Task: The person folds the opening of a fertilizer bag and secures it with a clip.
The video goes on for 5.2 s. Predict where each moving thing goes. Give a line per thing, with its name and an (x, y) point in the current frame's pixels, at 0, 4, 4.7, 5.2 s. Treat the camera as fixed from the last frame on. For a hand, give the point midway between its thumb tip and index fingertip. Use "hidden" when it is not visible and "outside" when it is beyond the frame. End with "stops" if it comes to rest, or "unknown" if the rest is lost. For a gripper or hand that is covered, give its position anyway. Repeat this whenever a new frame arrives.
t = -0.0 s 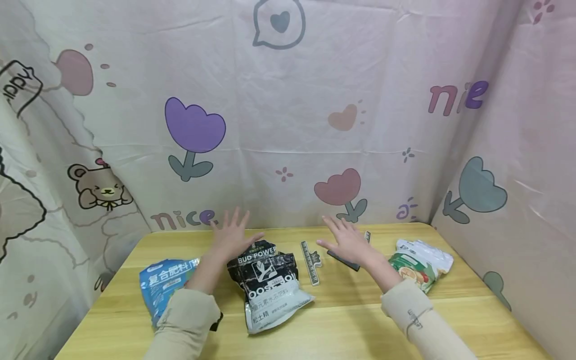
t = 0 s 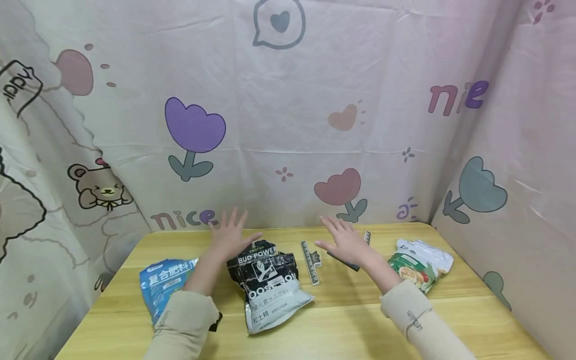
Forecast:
blue fertilizer bag: (167, 286) (185, 287) stops
right hand: (313, 231) (190, 307) (193, 305) (197, 300)

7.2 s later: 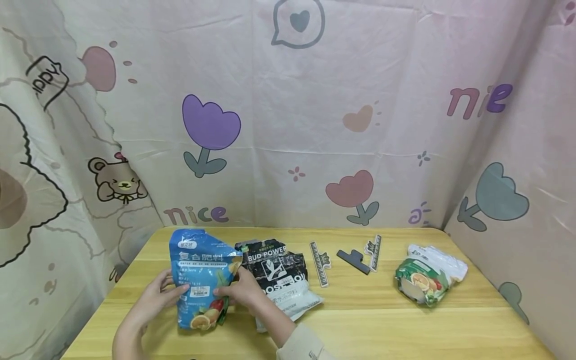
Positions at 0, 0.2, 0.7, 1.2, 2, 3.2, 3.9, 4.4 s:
blue fertilizer bag: (202, 279) (201, 280) (202, 279) (203, 276) (202, 280) (201, 280) (205, 286) (204, 291)
left hand: (175, 280) (174, 281) (173, 278) (177, 275) (166, 269) (159, 258) (192, 265) (191, 268)
right hand: (211, 286) (210, 286) (210, 285) (214, 285) (216, 271) (210, 267) stops

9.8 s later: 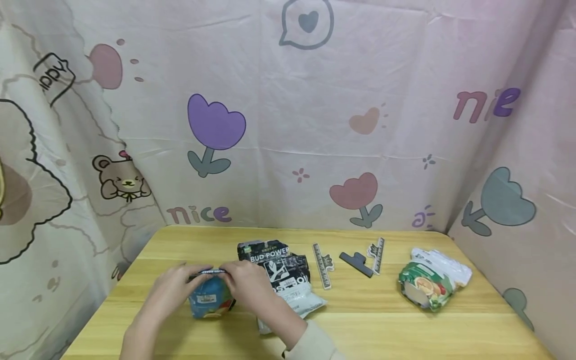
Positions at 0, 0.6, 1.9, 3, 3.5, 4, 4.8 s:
left hand: (205, 275) (205, 274) (203, 281) (204, 280) (200, 276) (194, 271) (181, 270)

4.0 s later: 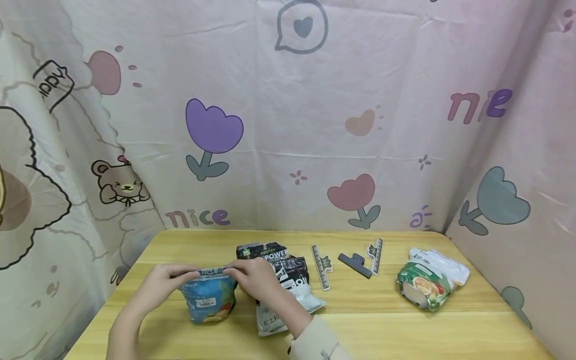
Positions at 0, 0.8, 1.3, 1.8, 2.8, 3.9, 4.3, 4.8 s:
left hand: (193, 274) (180, 273) (179, 270) unknown

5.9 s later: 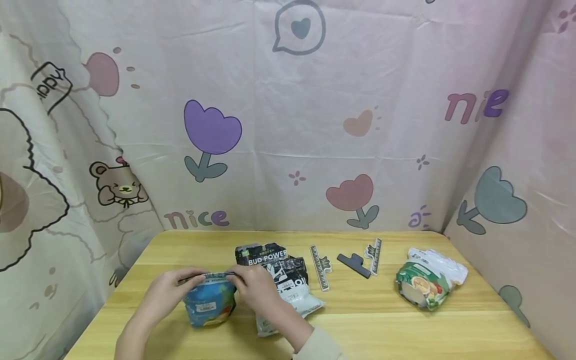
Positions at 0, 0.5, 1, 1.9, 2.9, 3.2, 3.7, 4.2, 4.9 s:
silver metal bag clip: (320, 267) (320, 267) (320, 267) (320, 267) (321, 259) (307, 245) (269, 245) (245, 265) (228, 272)
left hand: (199, 276) (194, 275) (188, 276) (184, 277) stops
right hand: (218, 278) (229, 279) (233, 277) (319, 253) (317, 250) (304, 240) (271, 248) (251, 266) (235, 272)

